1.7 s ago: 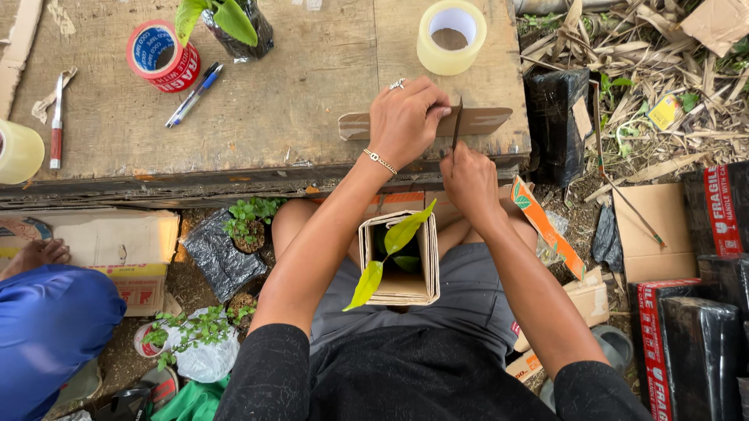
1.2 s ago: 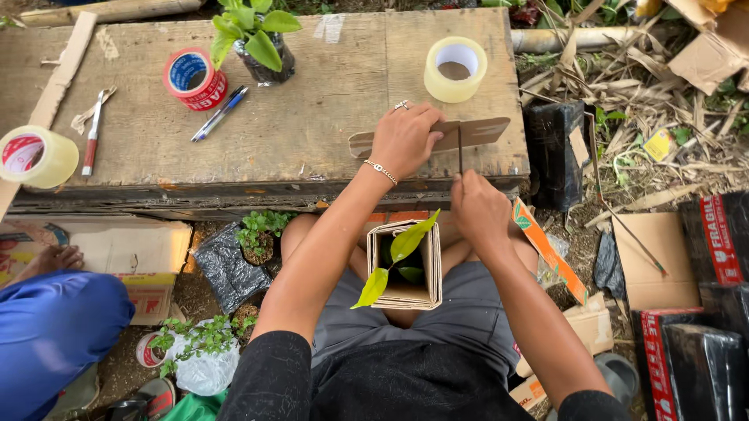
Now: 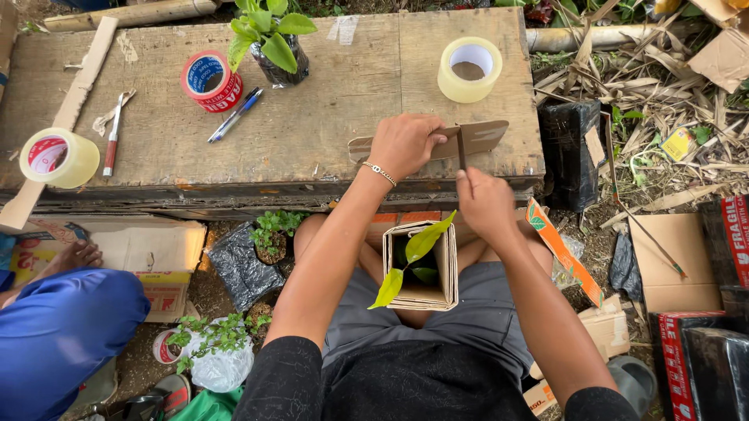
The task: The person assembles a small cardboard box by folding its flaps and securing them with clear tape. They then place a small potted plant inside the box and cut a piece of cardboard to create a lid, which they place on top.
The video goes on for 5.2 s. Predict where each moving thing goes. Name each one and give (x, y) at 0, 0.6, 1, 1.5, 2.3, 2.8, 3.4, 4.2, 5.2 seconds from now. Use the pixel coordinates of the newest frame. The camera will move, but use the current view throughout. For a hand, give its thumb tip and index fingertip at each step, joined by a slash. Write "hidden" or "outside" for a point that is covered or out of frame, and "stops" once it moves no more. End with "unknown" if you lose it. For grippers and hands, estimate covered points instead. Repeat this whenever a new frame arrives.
thin dark-bladed knife: (461, 157) (458, 114) (458, 120) (456, 143) (454, 142) (454, 150) (453, 158) (460, 158) (455, 171)
left hand: (445, 136)/(441, 130) (443, 134)/(438, 128) (444, 130)/(433, 126) (443, 132)/(433, 128) (459, 123)/(455, 123) (461, 127)/(455, 120) (461, 128)/(454, 126) (459, 133)/(455, 119) (460, 142)/(455, 126)
right hand: (461, 171)/(468, 183) (453, 142)/(463, 152) (451, 148)/(460, 156) (449, 170)/(459, 178) (454, 157)/(464, 170) (451, 143)/(459, 154) (447, 170)/(459, 185) (465, 170)/(474, 190) (452, 186)/(463, 203)

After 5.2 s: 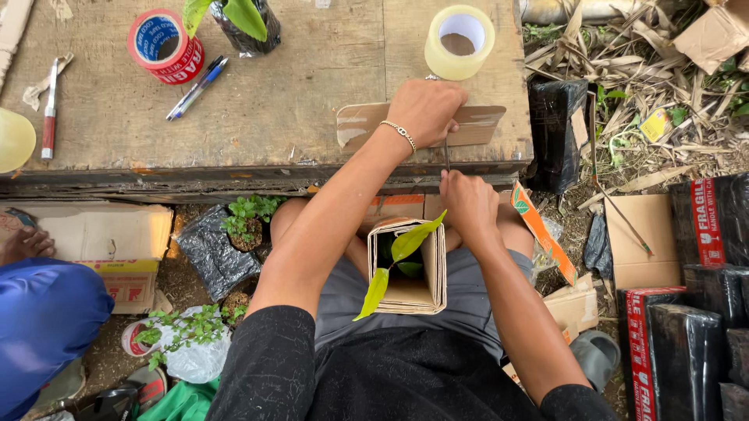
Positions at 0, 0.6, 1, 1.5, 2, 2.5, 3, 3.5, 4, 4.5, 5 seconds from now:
large brown cardboard piece: (390, 126) (399, 139) (412, 91) (376, 154) (380, 154) (421, 77) (463, 107) (464, 161) (439, 176) (426, 161) (422, 160)
small brown cardboard piece: (479, 124) (499, 140) (564, 78) (414, 141) (414, 141) (414, 141) (414, 141) (414, 141) (414, 141) hidden hidden
thin dark-bladed knife: (447, 158) (459, 157) (458, 176) (497, 148) hidden hidden hidden hidden hidden hidden hidden
small plant with long yellow-green leaves: (399, 257) (399, 257) (399, 257) (399, 257) (399, 257) (399, 257) (399, 257) (399, 257) (413, 250) (408, 221) (411, 227)
left hand: (454, 128)/(449, 111) (471, 137)/(462, 119) (513, 88)/(497, 71) (438, 110)/(413, 115) (396, 82)/(401, 67) (360, 40)/(345, 29) (410, 166)/(388, 117) (395, 338)/(381, 318) (418, 309)/(410, 284) (424, 266)/(412, 245) (426, 252)/(410, 245)
right hand: (444, 173)/(454, 191) (454, 158)/(465, 175) (454, 192)/(461, 207) (496, 146)/(504, 151) (455, 123)/(462, 107) (446, 120)/(470, 83) (448, 152)/(452, 133) (474, 189)/(500, 155) (461, 197)/(461, 166) (452, 177)/(446, 144) (445, 189)/(439, 145)

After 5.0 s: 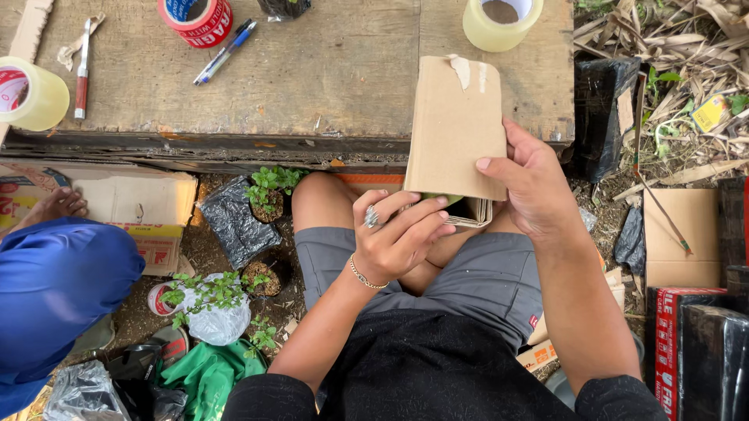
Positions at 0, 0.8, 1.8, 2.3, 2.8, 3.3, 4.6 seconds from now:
large brown cardboard piece: (458, 127) (475, 141) (481, 145) (475, 144) (471, 144) stops
small square cardboard box: (454, 206) (455, 199) (431, 184) (429, 184) (428, 192) hidden hidden
left hand: (453, 226)/(438, 218) (464, 231)/(416, 135) (465, 231)/(424, 134) (470, 238)/(422, 127) (469, 237)/(444, 147) (461, 229)/(449, 161) (441, 235)/(444, 161)
right hand: (481, 161)/(478, 112) (517, 177)/(500, 135) (521, 184)/(503, 142) (516, 182)/(499, 140) (513, 182)/(498, 140) stops

